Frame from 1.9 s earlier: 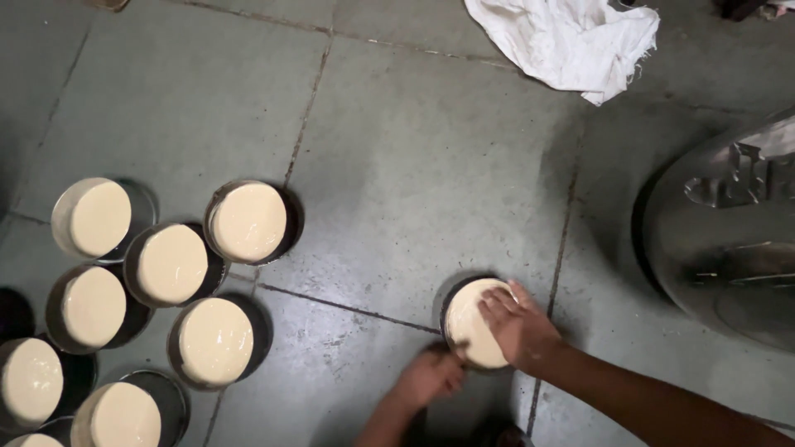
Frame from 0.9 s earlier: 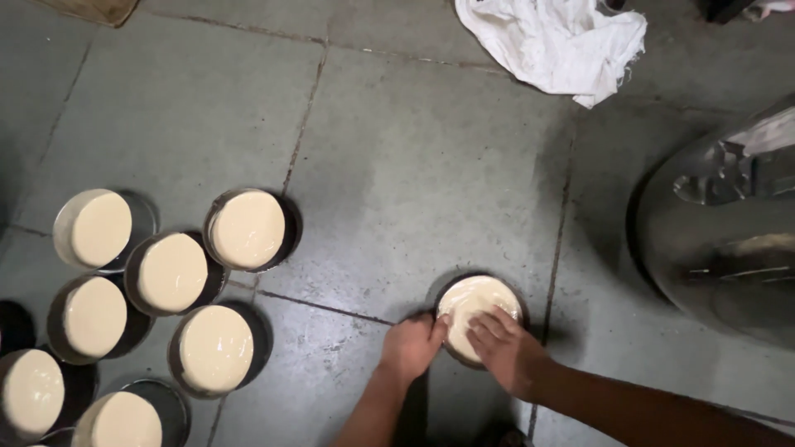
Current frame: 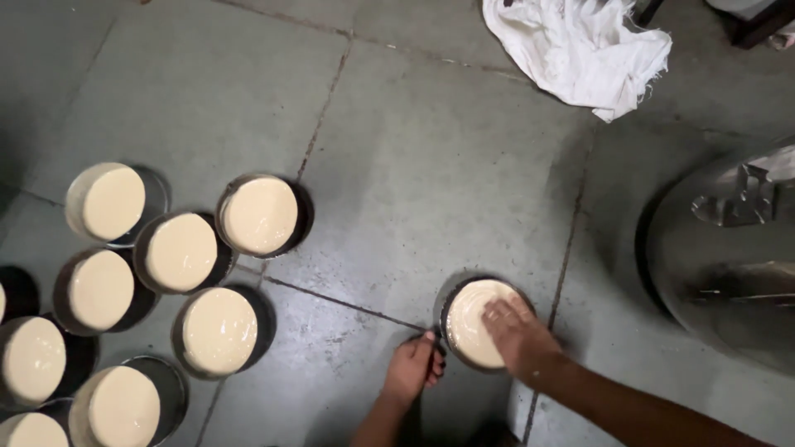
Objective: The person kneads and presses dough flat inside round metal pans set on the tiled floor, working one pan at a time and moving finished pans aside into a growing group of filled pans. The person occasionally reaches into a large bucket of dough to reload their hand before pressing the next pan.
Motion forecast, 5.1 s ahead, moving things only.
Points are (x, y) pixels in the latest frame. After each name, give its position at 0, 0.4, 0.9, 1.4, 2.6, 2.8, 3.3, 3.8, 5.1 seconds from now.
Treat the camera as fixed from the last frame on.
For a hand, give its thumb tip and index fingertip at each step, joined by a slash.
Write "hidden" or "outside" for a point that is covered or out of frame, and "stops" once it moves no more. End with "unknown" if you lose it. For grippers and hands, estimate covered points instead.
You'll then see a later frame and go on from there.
right hand: (507, 341)/(490, 314) (514, 348)/(494, 319) (511, 366)/(502, 336) (496, 294)/(483, 301) (471, 361)/(468, 354) (478, 328)/(466, 319) (487, 332)/(473, 321) (500, 337)/(485, 323) (502, 291)/(503, 305)

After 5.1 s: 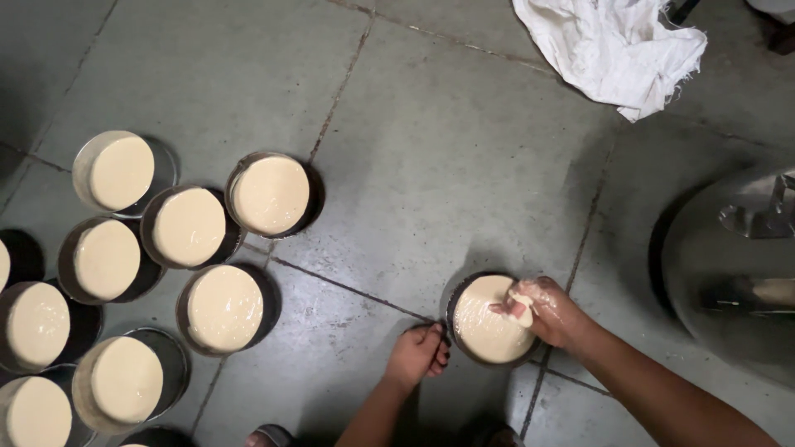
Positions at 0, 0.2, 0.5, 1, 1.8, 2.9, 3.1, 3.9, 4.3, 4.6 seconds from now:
right hand: (517, 284)/(517, 299) (512, 297)/(520, 309) (514, 327)/(514, 322) (512, 327)/(503, 325) (527, 348)/(499, 326) (502, 317)/(486, 308) (513, 333)/(503, 325) (497, 334)/(482, 321) (508, 342)/(498, 335) (518, 348)/(508, 341)

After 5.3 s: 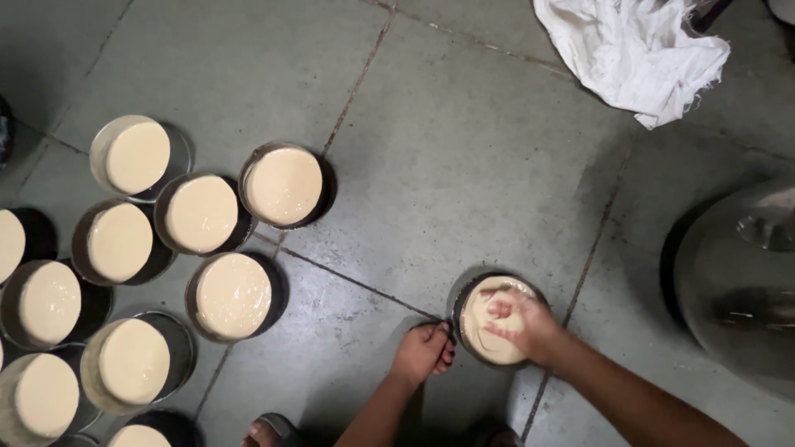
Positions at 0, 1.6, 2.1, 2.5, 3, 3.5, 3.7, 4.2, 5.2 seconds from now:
left hand: (445, 324)/(449, 349) (435, 297)/(443, 316) (441, 300)/(447, 318) (443, 300)/(449, 319) (446, 293)/(453, 314) (446, 297)/(451, 318) (446, 297)/(452, 318) (447, 296)/(451, 318) (461, 317)/(446, 296)

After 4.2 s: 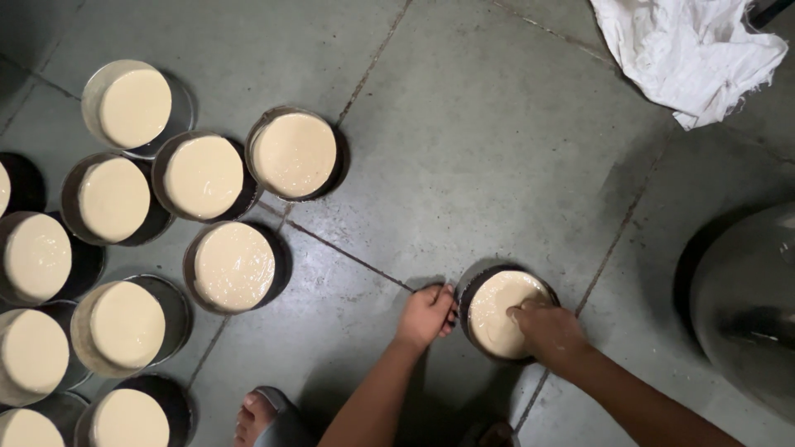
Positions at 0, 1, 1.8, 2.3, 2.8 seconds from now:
round metal pan of batter: (509, 313) (501, 305) (303, 223) stops
round metal pan of batter: (293, 154) (293, 154) (293, 154) (278, 138) (255, 137)
round metal pan of batter: (202, 176) (202, 176) (202, 176) (191, 164) (172, 172)
left hand: (451, 287)/(454, 309) (464, 310)/(450, 286) (265, 192)/(244, 163) (264, 194)/(252, 173) (258, 200)/(238, 177)
right hand: (529, 328)/(514, 314) (523, 287)/(507, 297) unknown

